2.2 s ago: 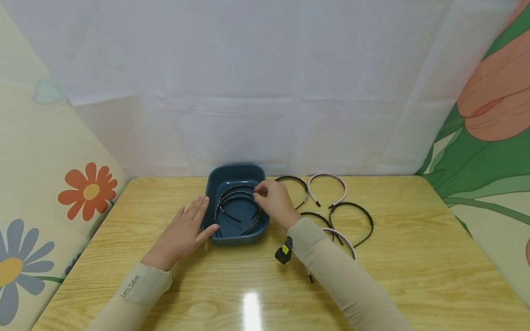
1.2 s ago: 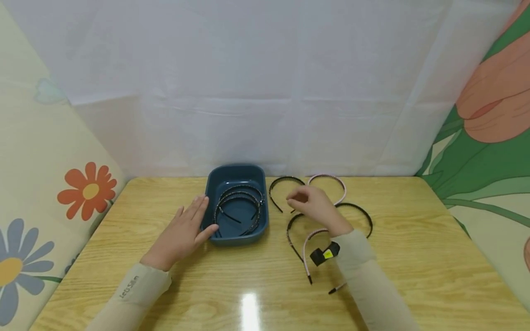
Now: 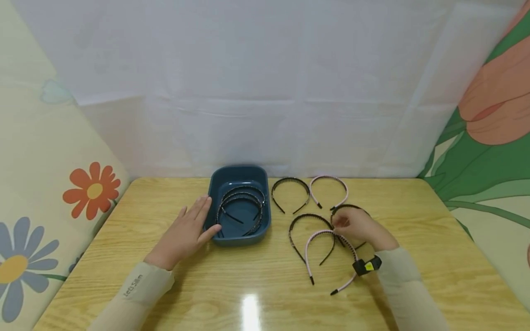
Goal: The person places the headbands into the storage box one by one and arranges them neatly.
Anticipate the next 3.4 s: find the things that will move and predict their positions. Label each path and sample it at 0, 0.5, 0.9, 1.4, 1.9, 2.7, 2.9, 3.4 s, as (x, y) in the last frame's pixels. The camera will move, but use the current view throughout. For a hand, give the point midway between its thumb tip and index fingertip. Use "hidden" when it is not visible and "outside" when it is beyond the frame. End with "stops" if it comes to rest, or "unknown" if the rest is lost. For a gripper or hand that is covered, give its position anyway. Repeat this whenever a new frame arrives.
pink toothed headband: (331, 257) (332, 257) (331, 257) (330, 255) (324, 251) (312, 237) (307, 233) (296, 221)
right hand: (315, 227) (320, 235) (321, 235) (319, 234) (317, 230) (310, 218) (307, 214) (298, 205)

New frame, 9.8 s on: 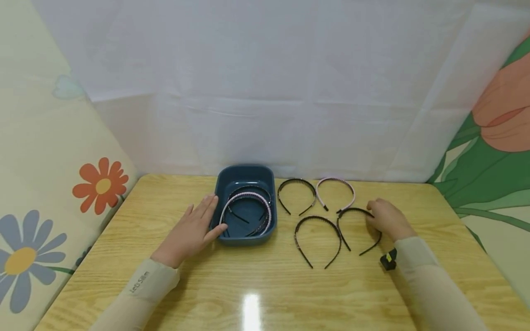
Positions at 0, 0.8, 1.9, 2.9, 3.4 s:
black toothed headband: (359, 229) (363, 232) (365, 225) (349, 206) (332, 197)
right hand: (349, 213) (353, 216) (355, 205) (344, 189) (331, 184)

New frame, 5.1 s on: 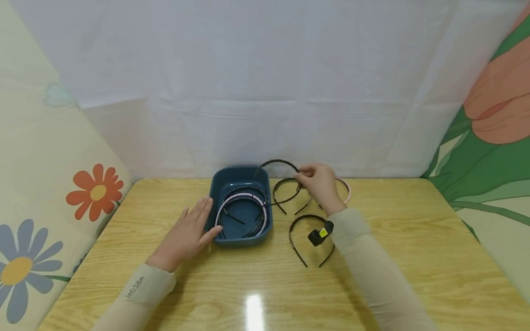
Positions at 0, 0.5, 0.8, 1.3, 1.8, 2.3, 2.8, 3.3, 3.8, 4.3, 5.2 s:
black toothed headband: hidden (263, 185) (255, 188) (246, 196) (243, 198) (244, 203) stops

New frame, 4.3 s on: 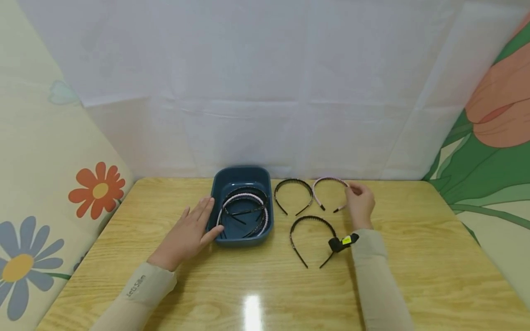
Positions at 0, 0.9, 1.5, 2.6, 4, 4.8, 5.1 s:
pink toothed headband: (332, 193) (332, 194) (333, 194) (337, 197) (330, 189) (312, 185) (303, 184)
right hand: (330, 185) (332, 196) (334, 198) (335, 197) (331, 191) (313, 186) (306, 185)

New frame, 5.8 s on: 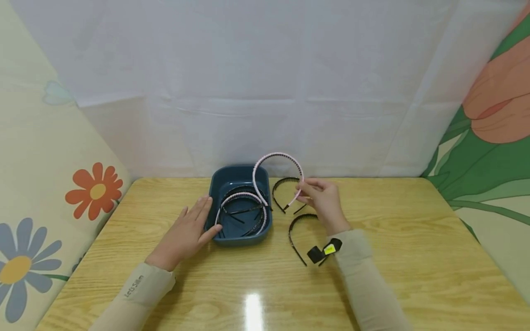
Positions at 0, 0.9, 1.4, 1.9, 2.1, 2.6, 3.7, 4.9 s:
pink toothed headband: (278, 178) (248, 191) (246, 201) (242, 207) stops
right hand: (282, 182) (253, 193) (246, 197) (243, 201) (243, 202) (252, 198) (290, 201) (306, 221)

